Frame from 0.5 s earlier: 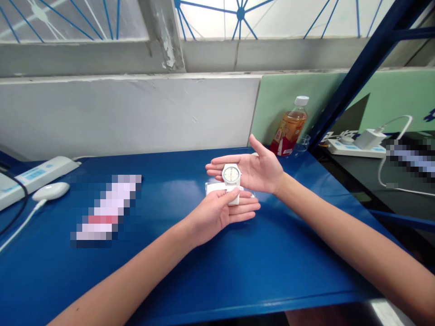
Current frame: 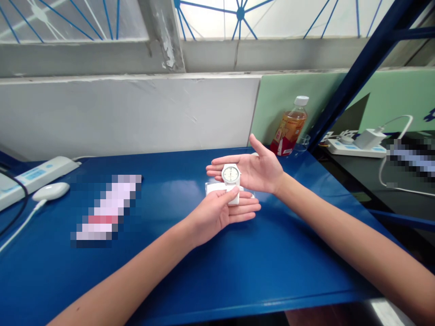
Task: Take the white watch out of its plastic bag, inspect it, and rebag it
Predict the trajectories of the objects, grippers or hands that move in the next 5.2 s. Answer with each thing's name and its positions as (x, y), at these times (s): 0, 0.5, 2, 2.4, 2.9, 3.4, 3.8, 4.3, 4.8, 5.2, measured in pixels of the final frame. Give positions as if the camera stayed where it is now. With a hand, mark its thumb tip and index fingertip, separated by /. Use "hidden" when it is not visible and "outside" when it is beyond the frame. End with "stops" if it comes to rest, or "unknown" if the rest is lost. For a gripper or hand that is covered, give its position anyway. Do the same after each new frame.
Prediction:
white wristwatch: (231, 177) (215, 163) hidden hidden hidden hidden hidden hidden hidden hidden
clear plastic bag with white insert: (217, 188) (217, 188) (238, 192) (238, 193) (237, 193) stops
left hand: (241, 189)/(253, 196) (232, 174)/(235, 176) (235, 203)/(234, 185) (235, 205)/(234, 185) (235, 205)/(234, 186) (236, 204)/(234, 189) (236, 203)/(236, 189) (239, 209)/(234, 186) stops
right hand: (249, 133)/(215, 162) (245, 131)/(228, 143) (251, 187)/(248, 186) (256, 194)/(249, 193) (252, 190)/(248, 189) (257, 195)/(246, 188) (252, 204)/(242, 171) (257, 190)/(247, 177) (245, 202)/(235, 192) (243, 209)/(233, 189)

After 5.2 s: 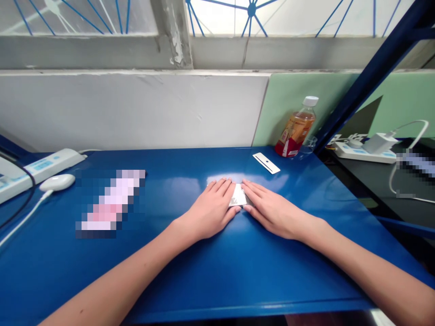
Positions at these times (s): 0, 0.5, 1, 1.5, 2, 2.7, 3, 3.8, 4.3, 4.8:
white wristwatch: hidden hidden hidden hidden hidden (257, 182) (252, 189) (245, 196) stops
clear plastic bag with white insert: (238, 195) (239, 195) (239, 195) (241, 195) (247, 197) (251, 190) (250, 197) (246, 205) (244, 205) (242, 204)
left hand: (241, 208)/(238, 186) (240, 207)/(238, 186) (240, 207)/(237, 186) (240, 207)/(238, 185) (243, 207)/(249, 187) (227, 187)/(234, 167) (244, 209)/(245, 172) (246, 229)/(244, 177) (237, 231)/(232, 181) (237, 230)/(231, 180)
right hand: (246, 208)/(236, 188) (243, 219)/(237, 188) (239, 226)/(239, 190) (257, 191)/(242, 175) (257, 191)/(245, 185) (266, 170)/(263, 173) (258, 176)/(253, 178) (251, 197)/(243, 181) (254, 227)/(245, 178) (254, 227)/(244, 181)

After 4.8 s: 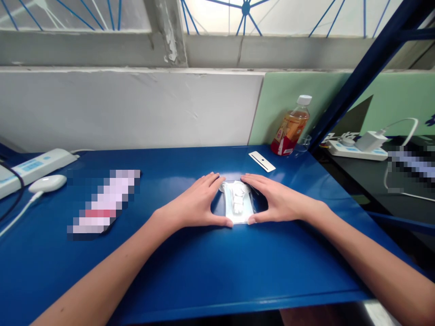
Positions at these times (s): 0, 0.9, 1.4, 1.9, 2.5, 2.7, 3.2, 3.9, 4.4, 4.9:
right hand: (250, 225)/(240, 179) (252, 225)/(243, 177) (251, 225)/(241, 177) (251, 226)/(240, 180) (247, 200)/(245, 182) (247, 203)/(244, 180) (247, 208)/(240, 185) (246, 209)/(241, 187) (245, 205)/(240, 184) (249, 208)/(242, 180)

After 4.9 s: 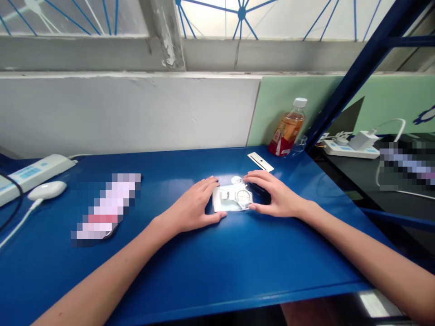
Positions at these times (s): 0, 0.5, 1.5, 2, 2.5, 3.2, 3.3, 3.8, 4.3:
left hand: (224, 215)/(221, 185) (224, 216)/(220, 184) (223, 216)/(219, 184) (224, 217)/(220, 181) (223, 210)/(224, 187) (218, 196)/(219, 167) (222, 202)/(225, 177) (231, 219)/(222, 187) (228, 220)/(220, 187)
right hand: (249, 208)/(242, 181) (250, 210)/(243, 180) (251, 213)/(244, 177) (250, 211)/(243, 180) (253, 202)/(241, 190) (254, 186)/(249, 178) (252, 187)/(247, 179) (248, 212)/(240, 187) (248, 214)/(243, 184)

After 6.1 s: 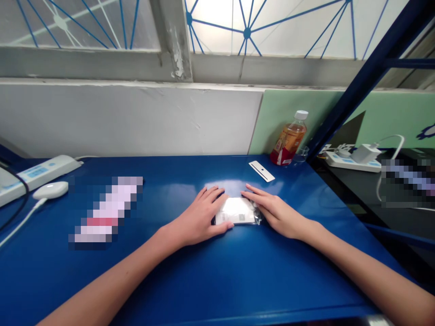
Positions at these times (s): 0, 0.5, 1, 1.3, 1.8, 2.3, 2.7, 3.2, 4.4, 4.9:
white wristwatch: hidden hidden hidden hidden (249, 204) (254, 203) (259, 205) (271, 190) (260, 182) (245, 171)
clear plastic bag with white insert: (236, 211) (231, 210) (233, 210) (233, 210) (232, 206) (232, 206) (232, 206) (233, 209) (233, 212) (218, 206)
left hand: (232, 225)/(232, 197) (225, 222)/(225, 198) (232, 224)/(227, 198) (232, 223)/(228, 196) (229, 220)/(224, 195) (229, 221)/(225, 195) (231, 221)/(227, 194) (232, 223)/(227, 196) (237, 230)/(230, 192) (255, 188)/(263, 200)
right hand: (258, 206)/(241, 193) (253, 207)/(248, 202) (255, 213)/(242, 202) (249, 217)/(243, 203) (255, 210)/(248, 202) (258, 212)/(249, 195) (257, 214)/(251, 204) (261, 194)/(267, 194) (248, 171)/(240, 167) (243, 152)/(226, 152)

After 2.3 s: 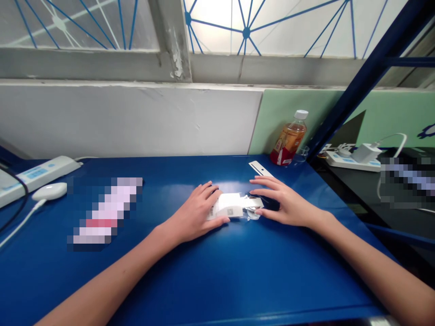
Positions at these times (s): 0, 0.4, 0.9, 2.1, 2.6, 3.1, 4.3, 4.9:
white wristwatch: (254, 203) (259, 205) (271, 190) (260, 182) (245, 171) (244, 179) (244, 173) (257, 165)
clear plastic bag with white insert: (232, 206) (232, 207) (233, 209) (233, 212) (217, 207) stops
left hand: (229, 221)/(225, 195) (231, 222)/(227, 194) (231, 223)/(227, 197) (237, 231)/(230, 192) (255, 189)/(263, 201) (250, 199)/(268, 214) (249, 195)/(261, 204) (185, 171)/(177, 183)
right hand: (258, 212)/(250, 195) (258, 214)/(251, 204) (261, 194)/(267, 194) (248, 172)/(240, 167) (243, 152)/(225, 152) (241, 162)/(220, 172) (246, 159)/(226, 163) (259, 153)/(252, 150)

